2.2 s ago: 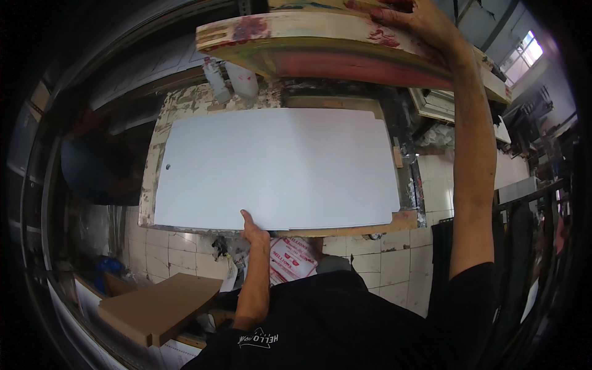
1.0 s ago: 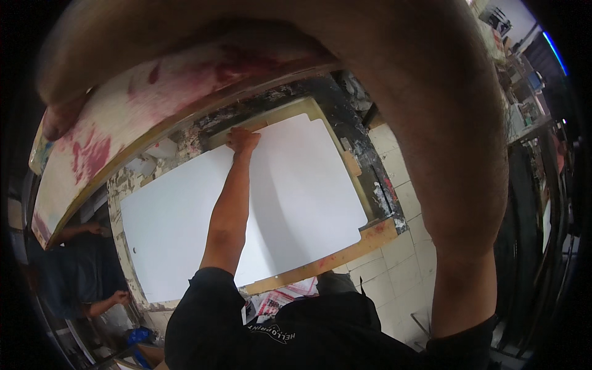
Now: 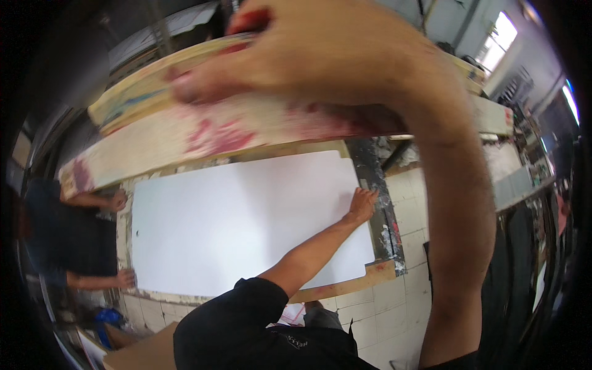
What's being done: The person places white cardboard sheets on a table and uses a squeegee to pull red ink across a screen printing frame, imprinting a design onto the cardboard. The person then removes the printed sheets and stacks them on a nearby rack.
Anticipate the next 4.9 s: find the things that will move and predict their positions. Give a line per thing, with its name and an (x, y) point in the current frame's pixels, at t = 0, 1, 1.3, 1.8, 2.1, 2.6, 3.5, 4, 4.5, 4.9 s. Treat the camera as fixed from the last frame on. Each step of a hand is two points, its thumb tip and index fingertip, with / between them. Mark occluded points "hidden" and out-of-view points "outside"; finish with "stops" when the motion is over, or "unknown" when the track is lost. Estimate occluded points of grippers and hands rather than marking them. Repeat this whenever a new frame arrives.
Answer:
wooden screen printing frame with red ink: (278, 129) (232, 102) (230, 108) (182, 120) (235, 140) (262, 171) (258, 174) (248, 172) (283, 221) (281, 215)
wooden squeegee: (268, 60) (297, 8) (290, 10) (168, 55) (113, 98) (115, 128) hidden hidden (309, 270) (283, 134)
white cardboard sheet: (250, 222) (250, 224) (251, 225) (235, 230) (249, 228) (250, 230) (230, 240) (233, 232) (180, 238) (180, 238)
left hand: (375, 214)/(377, 189) (141, 233)/(136, 239) (141, 234)/(136, 238) (221, 242)/(195, 239) (205, 284)/(200, 286) (187, 279)/(198, 279) (266, 290)/(246, 271) (196, 280)/(196, 284) (244, 317)/(219, 296) (249, 325)/(227, 308)
right hand: (151, 58)/(262, 51) (336, 28)/(353, 1) (326, 37)/(349, 9) (220, 70)/(268, 34) (206, 75)/(264, 50) (215, 97)/(279, 77) (237, 96)/(269, 60) (282, 140)/(301, 111) (309, 277)/(302, 266) (272, 134)/(269, 125)

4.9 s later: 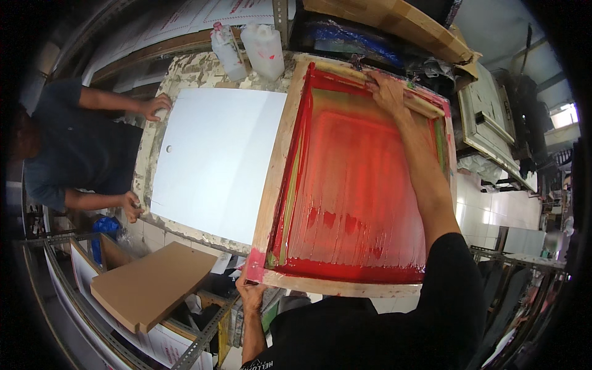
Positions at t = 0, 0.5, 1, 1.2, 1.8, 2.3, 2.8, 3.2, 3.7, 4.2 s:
wooden screen printing frame with red ink: (356, 176) (362, 185) (365, 192) (364, 182) (358, 179) (354, 180) (360, 181) (380, 230) (464, 177) (467, 151)
wooden squeegee: (379, 89) (380, 147) (366, 253) (359, 248) (376, 161) (383, 97) (384, 158) (387, 288) hidden hidden
white cardboard sheet: (227, 162) (227, 162) (227, 162) (227, 162) (227, 162) (227, 162) (227, 162) (227, 162) (254, 193) (134, 172)
white cardboard sheet: hidden hidden hidden hidden hidden hidden hidden hidden (429, 296) (308, 190)
left hand: (273, 281)/(254, 257) (269, 276)/(260, 263) (276, 263)/(265, 244) (278, 262)/(261, 244) (279, 268)/(261, 250) (272, 271)/(256, 256) (273, 276)/(257, 257) (260, 269)/(239, 251) (331, 302)/(336, 270) (225, 225)/(226, 224)
right hand: (368, 83)/(367, 73) (367, 147)/(367, 139) (356, 255)/(356, 236) (348, 254)/(346, 231) (370, 163)/(371, 139) (375, 98)/(375, 80) (376, 159)/(369, 144) (374, 296)/(381, 276) (548, 141)/(532, 85) (555, 109)/(536, 64)

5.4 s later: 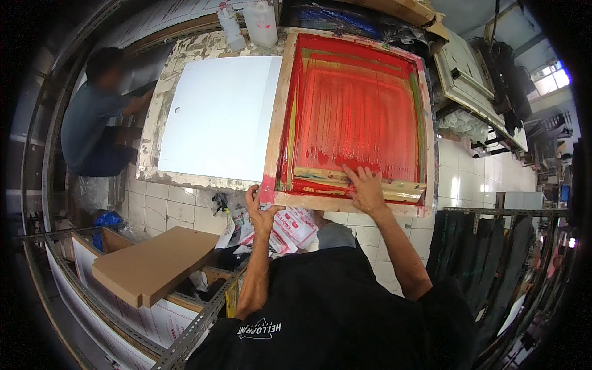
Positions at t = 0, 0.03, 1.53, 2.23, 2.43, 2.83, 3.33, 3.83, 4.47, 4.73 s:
wooden screen printing frame with red ink: (353, 120) (353, 119) (361, 120) (420, 44) (421, 38) (416, 27) (415, 26) (408, 25) (393, 71) (364, 119)
wooden squeegee: (361, 184) (361, 183) (374, 130) (449, 19) (449, 14) outside hidden hidden (427, 46) (382, 172)
white cardboard sheet: (229, 118) (229, 118) (229, 118) (302, 123) (304, 121) (304, 122) (279, 115) (146, 126) stops
white cardboard sheet: hidden hidden hidden hidden hidden hidden (423, 140) (307, 123) (222, 114) (222, 114)
left hand: (283, 209)/(264, 187) (284, 209)/(264, 187) (278, 206)/(262, 187) (224, 151)/(238, 152) (222, 154)/(236, 154) (218, 158)/(230, 164) (252, 158)/(246, 141) (231, 166)/(236, 172) (251, 152)/(229, 148) (283, 195)/(259, 170)
right hand: (352, 191)/(346, 166) (353, 191)/(346, 165) (365, 133)/(357, 115) (426, 11)/(437, 10) outside outside outside outside (424, 52)/(426, 20) (370, 177)/(369, 157)

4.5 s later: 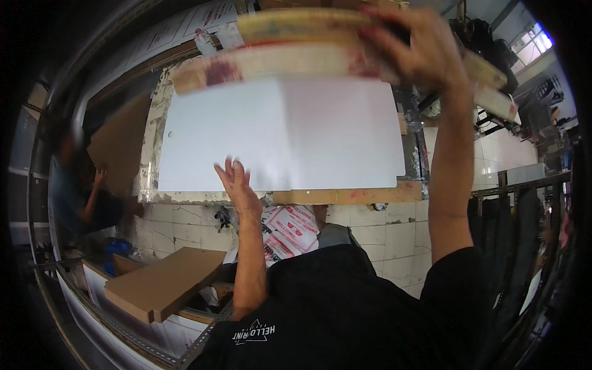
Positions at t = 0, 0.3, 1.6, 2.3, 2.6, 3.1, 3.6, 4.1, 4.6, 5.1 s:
wooden screen printing frame with red ink: (342, 65) (336, 117) (331, 127) (334, 115) (329, 90) (334, 24) (333, 22) (340, 22) (336, 22) (331, 98)
wooden squeegee: (370, 32) (360, 164) (333, 55) (354, 140) (359, 113) outside outside outside outside (360, 126)
white cardboard sheet: (282, 137) (282, 137) (282, 137) (282, 137) (282, 137) (279, 130) (277, 129) (194, 128) (111, 144) (111, 144)
white cardboard sheet: hidden hidden hidden hidden hidden hidden hidden (330, 122) (282, 131) (212, 133)
left hand: (237, 163)/(219, 163) (271, 200)/(248, 180) (277, 221)/(257, 210) (273, 209)/(247, 190) (244, 167)/(203, 152) (219, 169)/(229, 176) (212, 177)/(223, 178) (235, 177)/(213, 170) (222, 180)/(230, 181) (262, 183)/(226, 162)
right hand: (367, 39)/(365, 8) (350, 170)/(345, 152) (325, 55)/(317, 41) (350, 145)/(338, 129) (359, 139)/(357, 93) (354, 5)/outside (351, 3)/outside outside (352, 0)/outside (356, 136)/(354, 107)

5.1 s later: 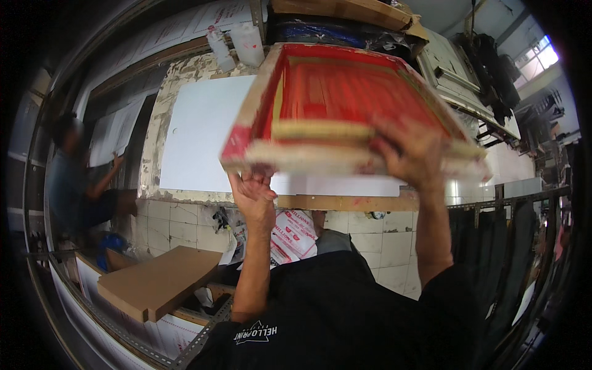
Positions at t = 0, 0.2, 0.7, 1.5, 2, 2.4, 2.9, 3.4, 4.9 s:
wooden screen printing frame with red ink: (347, 106) (346, 127) (342, 130) (336, 133) (345, 125) (352, 104) (369, 32) (368, 30) (364, 31)
wooden squeegee: (375, 136) (360, 179) (349, 154) (340, 60) (356, 121) (379, 141) (396, 5) (394, 4) hidden
white cardboard sheet: (204, 134) (204, 134) (204, 134) (204, 134) (204, 134) (204, 134) (286, 134) (285, 135) (231, 158)
left hand: (271, 186)/(234, 163) (282, 212)/(259, 191) (283, 222)/(262, 206) (280, 228)/(260, 214) (278, 221)/(260, 206) (262, 174)/(226, 155) (221, 172)/(234, 176) (220, 176)/(228, 182) (235, 192)/(217, 180)
right hand: (370, 145)/(371, 117) (348, 184)/(344, 166) (346, 160)/(339, 138) (336, 62)/(330, 50) (351, 125)/(341, 111) (374, 158)/(372, 123) (393, 12)/outside (392, 8)/outside outside

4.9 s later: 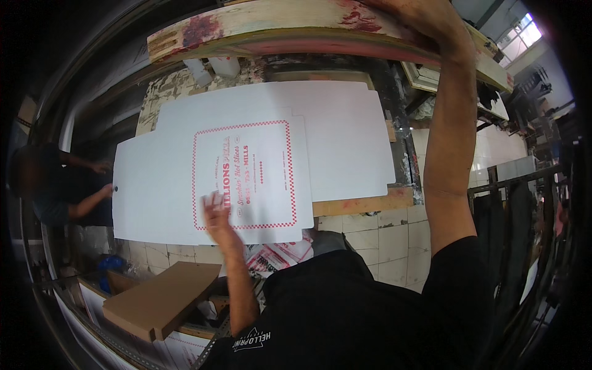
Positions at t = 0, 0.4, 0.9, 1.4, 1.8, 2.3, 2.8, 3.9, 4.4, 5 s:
wooden screen printing frame with red ink: (328, 35) (327, 30) (331, 31) (330, 106) (321, 132) (319, 130) (317, 138) (326, 120) (330, 37) (328, 34)
wooden squeegee: hidden hidden hidden (357, 74) (341, 188) (330, 143) (318, 67) (351, 164) (355, 7) (348, 2)
white cardboard sheet: (211, 180) (126, 195) (126, 195) hidden hidden hidden hidden hidden hidden hidden
white cardboard sheet: (319, 134) (319, 134) (275, 145) (201, 149) (201, 149) (201, 149) (201, 149) (201, 149) (270, 145) (200, 164)
left hand: (222, 208)/(204, 198) (294, 204)/(280, 192) (214, 198)/(221, 200) (230, 194)/(209, 185) (273, 227)/(250, 209) (276, 230)/(252, 215) (272, 236)/(252, 223) (250, 196)/(211, 180) (213, 193)/(222, 202) (245, 184)/(231, 165)
right hand: outside outside outside (362, 87)/(358, 54) (331, 196)/(324, 176) (328, 148)/(318, 127) (318, 70)/(307, 55) (349, 180)/(344, 144) (343, 12)/outside (347, 5)/outside

